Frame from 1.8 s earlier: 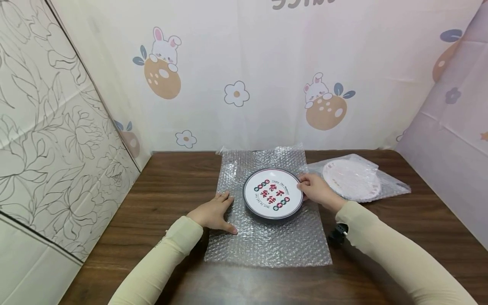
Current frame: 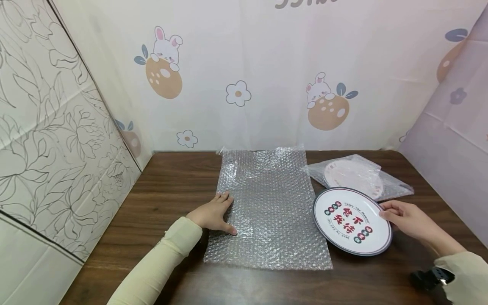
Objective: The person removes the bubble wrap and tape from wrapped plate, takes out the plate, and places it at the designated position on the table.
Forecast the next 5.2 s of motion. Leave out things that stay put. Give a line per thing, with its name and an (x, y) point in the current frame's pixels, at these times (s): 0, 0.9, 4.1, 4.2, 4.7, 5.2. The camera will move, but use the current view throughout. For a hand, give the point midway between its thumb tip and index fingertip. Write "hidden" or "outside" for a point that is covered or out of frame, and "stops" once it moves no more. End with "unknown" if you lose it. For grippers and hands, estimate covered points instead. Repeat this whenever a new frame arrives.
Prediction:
white plate with dark rim and red characters: (352, 221) (374, 244) (379, 244) stops
clear bubble wrap sheet: (266, 208) (266, 208) (261, 210) (259, 210) (247, 208) (227, 206)
right hand: (389, 211) (407, 228) (413, 233) stops

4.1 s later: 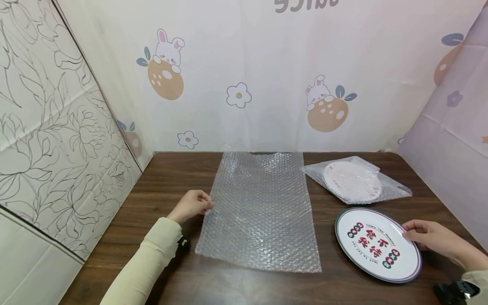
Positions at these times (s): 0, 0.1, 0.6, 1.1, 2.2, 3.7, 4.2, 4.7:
clear bubble wrap sheet: (260, 210) (259, 210) (246, 208) (227, 206) (197, 207) (184, 207) stops
left hand: (218, 205) (217, 205) (206, 202) (187, 201) (156, 204) (140, 209) (137, 213) (136, 205)

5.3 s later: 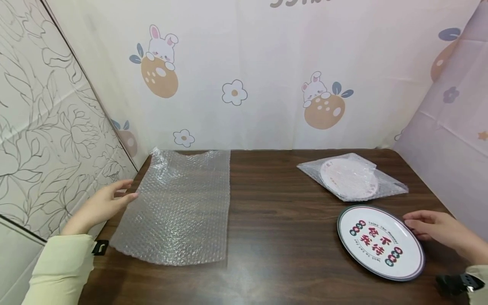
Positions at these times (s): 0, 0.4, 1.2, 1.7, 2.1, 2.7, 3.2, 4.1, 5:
bubble-wrapped white plate with pink pattern: (349, 178) (349, 178) (349, 178) (349, 178) (349, 178) (349, 178) (349, 178) (348, 178) (334, 178)
left hand: (142, 190) (132, 218) (128, 216) (129, 200) (177, 180) (256, 172) (306, 180) (330, 186) (323, 185)
right hand: (415, 219) (413, 224) (414, 225) (416, 215) (412, 192) (396, 169) (387, 167) (381, 175) (363, 177)

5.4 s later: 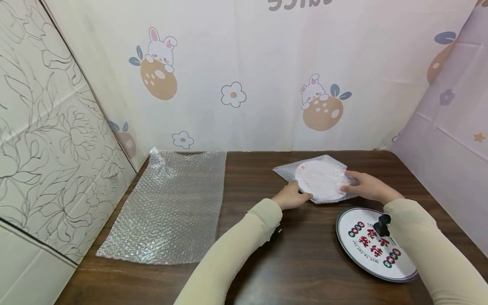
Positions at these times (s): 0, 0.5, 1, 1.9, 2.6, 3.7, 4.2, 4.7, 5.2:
bubble-wrapped white plate with pink pattern: (323, 180) (311, 180) (303, 183) (289, 188) (280, 195) (277, 198) stops
left hand: (313, 187) (302, 186) (296, 185) unknown
right hand: (351, 181) (340, 182) (331, 184) (318, 192) (311, 198) (295, 206) (287, 221) (288, 225) (288, 227)

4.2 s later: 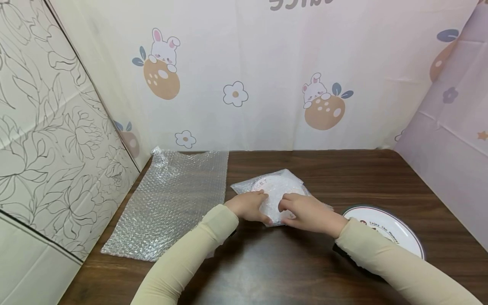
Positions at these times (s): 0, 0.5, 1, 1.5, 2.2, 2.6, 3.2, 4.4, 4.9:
right hand: (289, 219) (290, 223) (290, 225) (292, 222) (297, 224) (298, 220) (300, 208) (299, 200) (303, 197)

